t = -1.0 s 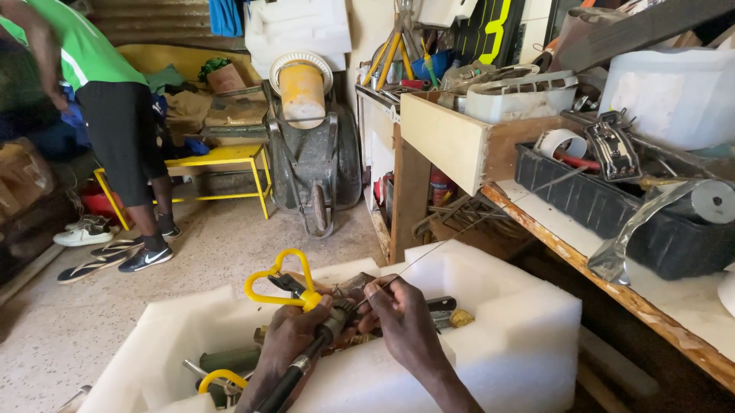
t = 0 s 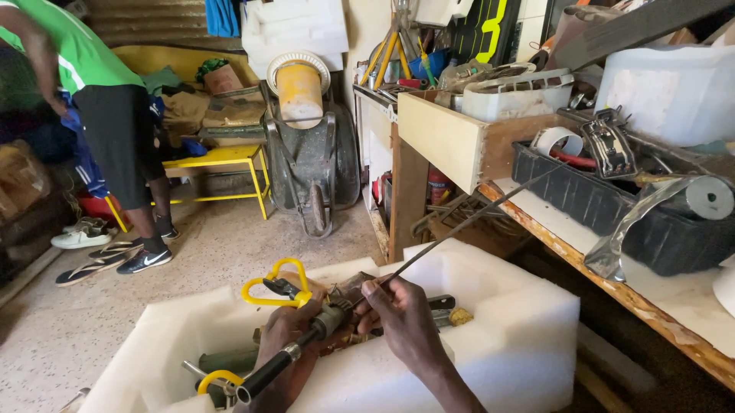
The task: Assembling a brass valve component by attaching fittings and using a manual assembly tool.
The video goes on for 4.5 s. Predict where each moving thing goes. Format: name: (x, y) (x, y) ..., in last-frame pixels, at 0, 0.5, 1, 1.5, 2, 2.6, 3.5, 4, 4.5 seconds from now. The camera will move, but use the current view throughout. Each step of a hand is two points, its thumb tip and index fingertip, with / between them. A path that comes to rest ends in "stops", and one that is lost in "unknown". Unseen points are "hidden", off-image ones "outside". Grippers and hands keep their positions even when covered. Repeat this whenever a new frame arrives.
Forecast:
thin metal hacksaw blade: (459, 228) (454, 227) (463, 227) (471, 227) (472, 228) (475, 228) (464, 230) (477, 227) (470, 228)
left hand: (348, 326)/(334, 295) (332, 330)/(316, 303) (343, 337)/(311, 297) (350, 325)/(336, 301) (352, 329)/(330, 296) (311, 295)/(319, 294) (313, 300)/(331, 299) (314, 314)/(329, 297) (321, 293)/(330, 293)

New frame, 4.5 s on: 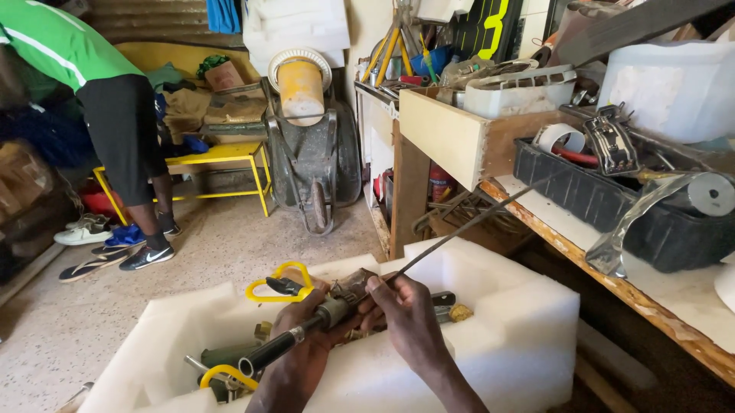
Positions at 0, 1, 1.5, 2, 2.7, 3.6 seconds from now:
sprinkler valve assembly with yellow head and black pipe: (331, 310) (336, 295) (360, 284) (354, 304) (378, 275) (355, 290)
thin metal hacksaw blade: (471, 225) (413, 259) (411, 258) (410, 262) (413, 252) (416, 259)
left hand: (321, 289)/(330, 289) (348, 291)/(355, 253) (367, 312)/(364, 298) (370, 317)/(365, 303) (319, 270)/(289, 251) (278, 276)/(282, 285)
right hand: (369, 282)/(367, 298) (362, 276)/(357, 284) (375, 274)/(370, 277) (371, 287)/(361, 284) (407, 265)/(392, 269) (375, 283)/(365, 280)

